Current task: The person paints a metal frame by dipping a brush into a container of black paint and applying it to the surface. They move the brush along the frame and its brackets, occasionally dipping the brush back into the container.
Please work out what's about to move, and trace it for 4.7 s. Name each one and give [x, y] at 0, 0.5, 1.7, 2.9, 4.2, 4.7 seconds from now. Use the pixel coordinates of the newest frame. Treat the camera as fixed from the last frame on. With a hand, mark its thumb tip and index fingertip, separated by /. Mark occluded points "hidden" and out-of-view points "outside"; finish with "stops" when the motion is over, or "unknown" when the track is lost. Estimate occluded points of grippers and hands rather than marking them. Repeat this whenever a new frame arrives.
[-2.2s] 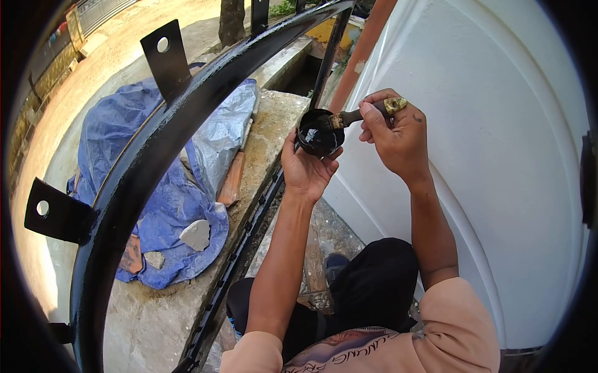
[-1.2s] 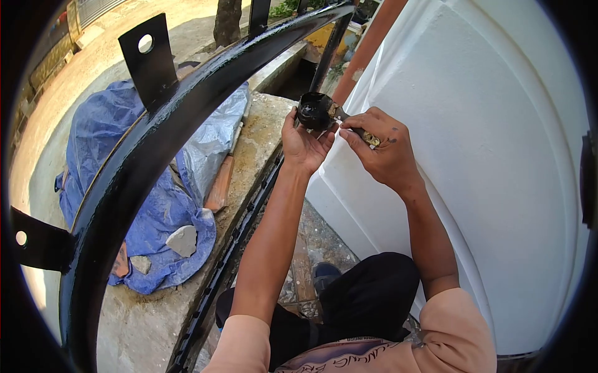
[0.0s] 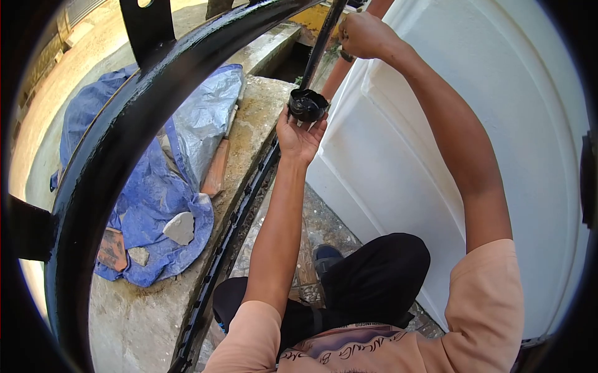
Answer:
small black paint cup: [307, 105] [307, 108] [303, 111] [301, 113] [293, 115] [296, 116]
dark-handled paintbrush: [344, 50] [356, 40] [356, 38] [362, 24] [353, 44] [355, 49]
left hand: [284, 106]/[309, 103] [283, 110]/[307, 106] [279, 114]/[304, 109] [276, 115]/[303, 111] [269, 119]/[295, 114] [272, 118]/[298, 114]
right hand: [354, 37]/[351, 33] [352, 27]/[362, 28] [366, 30]/[364, 28] outside [359, 34]/[362, 30] [366, 43]/[370, 40]

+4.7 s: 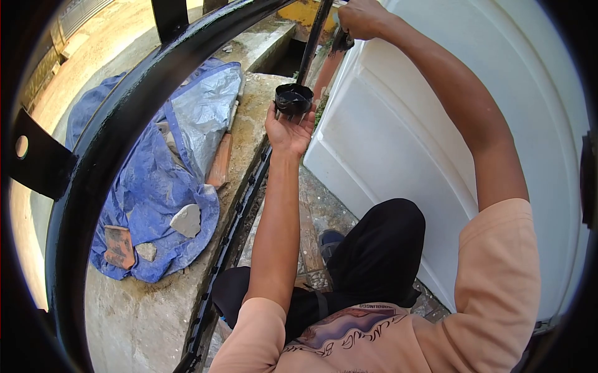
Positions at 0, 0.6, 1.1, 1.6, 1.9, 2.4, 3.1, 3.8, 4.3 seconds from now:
small black paint cup: [293, 100] [294, 100] [292, 100] [294, 101] [295, 101] [294, 102] [287, 105] [282, 126] [293, 119]
dark-handled paintbrush: [344, 35] [346, 24] [344, 23] [340, 36] [338, 42] [350, 22] [351, 15] [302, 98] [310, 108]
right hand: [354, 29]/[357, 27] outside/[340, 0] [330, 1]/[337, 1] unknown

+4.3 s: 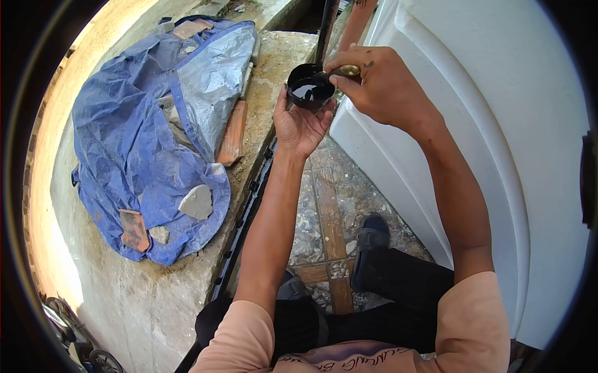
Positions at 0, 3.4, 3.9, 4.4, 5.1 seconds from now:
small black paint cup: [310, 87] hidden hidden hidden [286, 71]
dark-handled paintbrush: [332, 73] hidden hidden hidden outside

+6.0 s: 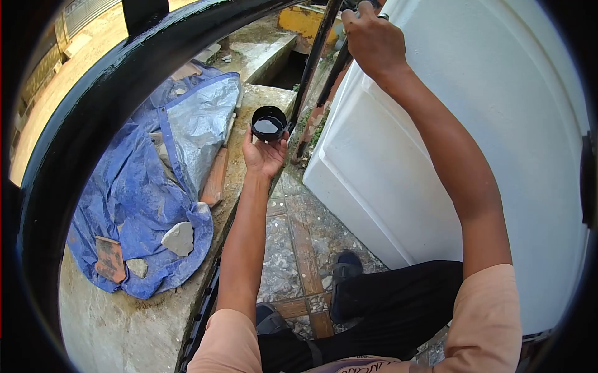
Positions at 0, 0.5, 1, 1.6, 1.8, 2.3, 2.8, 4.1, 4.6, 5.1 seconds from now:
small black paint cup: [268, 124] [268, 125] [271, 127] [263, 144] [265, 146] [280, 148] [290, 146] [275, 143] [268, 145] [263, 143]
dark-handled paintbrush: [364, 7] [352, 38] [344, 27] [310, 114] [318, 106] [301, 124] [310, 141] [315, 119] stops
left hand: [247, 125]/[274, 122] [246, 126]/[273, 123] [249, 129]/[275, 125] [241, 145]/[267, 141] [243, 146]/[269, 144] [258, 148]/[284, 145] [268, 144]/[294, 143] [256, 142]/[276, 142] [249, 146]/[269, 143] [244, 144]/[265, 142]
right hand: [351, 32]/[352, 30] [344, 52]/[341, 50] [347, 33]/[345, 34] [313, 104]/[313, 104] [314, 93]/[316, 93] [311, 114]/[309, 112] [313, 144]/[309, 137] [316, 99]/[317, 99] [314, 97]/[314, 97] [314, 94]/[314, 95]

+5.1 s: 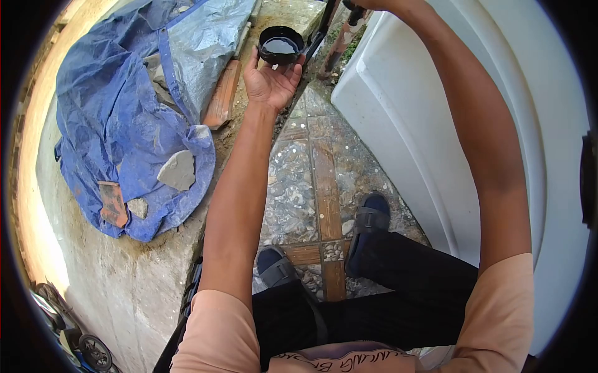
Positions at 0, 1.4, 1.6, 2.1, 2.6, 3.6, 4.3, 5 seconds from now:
small black paint cup: [280, 46] [264, 35] [273, 20] [239, 16] [226, 19] [232, 16] [225, 15] [215, 11]
dark-handled paintbrush: [355, 11] [350, 39] [360, 34] [344, 62] [342, 41] [349, 52] [354, 38] [354, 27]
left hand: [252, 47]/[283, 45] [242, 39]/[284, 26] [243, 20]/[289, 10] [206, 22]/[266, 4] [201, 29]/[252, 6] [217, 19]/[260, 13] [201, 25]/[251, 2] [188, 22]/outside
right hand: outside [347, 43]/[336, 49] [357, 39]/[345, 43] [340, 67]/[330, 65] [343, 39]/[339, 37] [340, 61]/[343, 59] [347, 48]/[349, 45] [343, 39]/[353, 36]

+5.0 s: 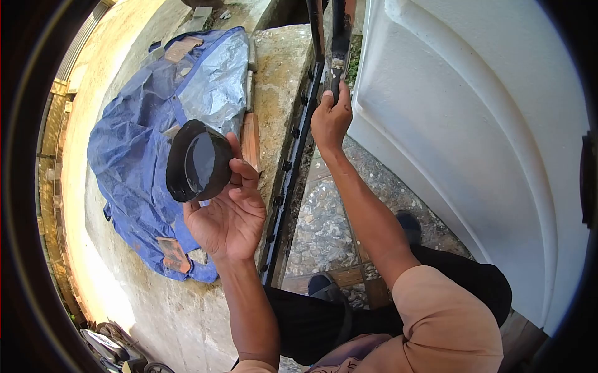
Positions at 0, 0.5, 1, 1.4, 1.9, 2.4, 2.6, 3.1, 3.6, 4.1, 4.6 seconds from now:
small black paint cup: [199, 161] [199, 162] [203, 160] [208, 160] [206, 161] [240, 158] [262, 153] [295, 151] [296, 117] [291, 106] [273, 115]
dark-handled paintbrush: [336, 73] [332, 112] [328, 94] [326, 73] [341, 105] [324, 95] [310, 133] [319, 151] [319, 124] [337, 116] [335, 102]
left hand: [185, 179]/[212, 135] [186, 178]/[212, 137] [193, 177]/[224, 135] [198, 176]/[229, 135] [196, 178]/[228, 136] [220, 170]/[248, 142] [239, 163]/[265, 139] [265, 158]/[293, 141] [276, 123]/[300, 109] [273, 109]/[295, 98] [258, 117]/[279, 105]
right hand: [330, 91]/[340, 81] [325, 121]/[321, 123] [322, 106]/[319, 105] [320, 91]/[323, 87] [335, 111]/[339, 109] [341, 121]/[335, 114] [336, 140]/[338, 136] [339, 154]/[348, 151] [331, 135]/[334, 135] [334, 124]/[332, 126] [333, 109]/[330, 111]

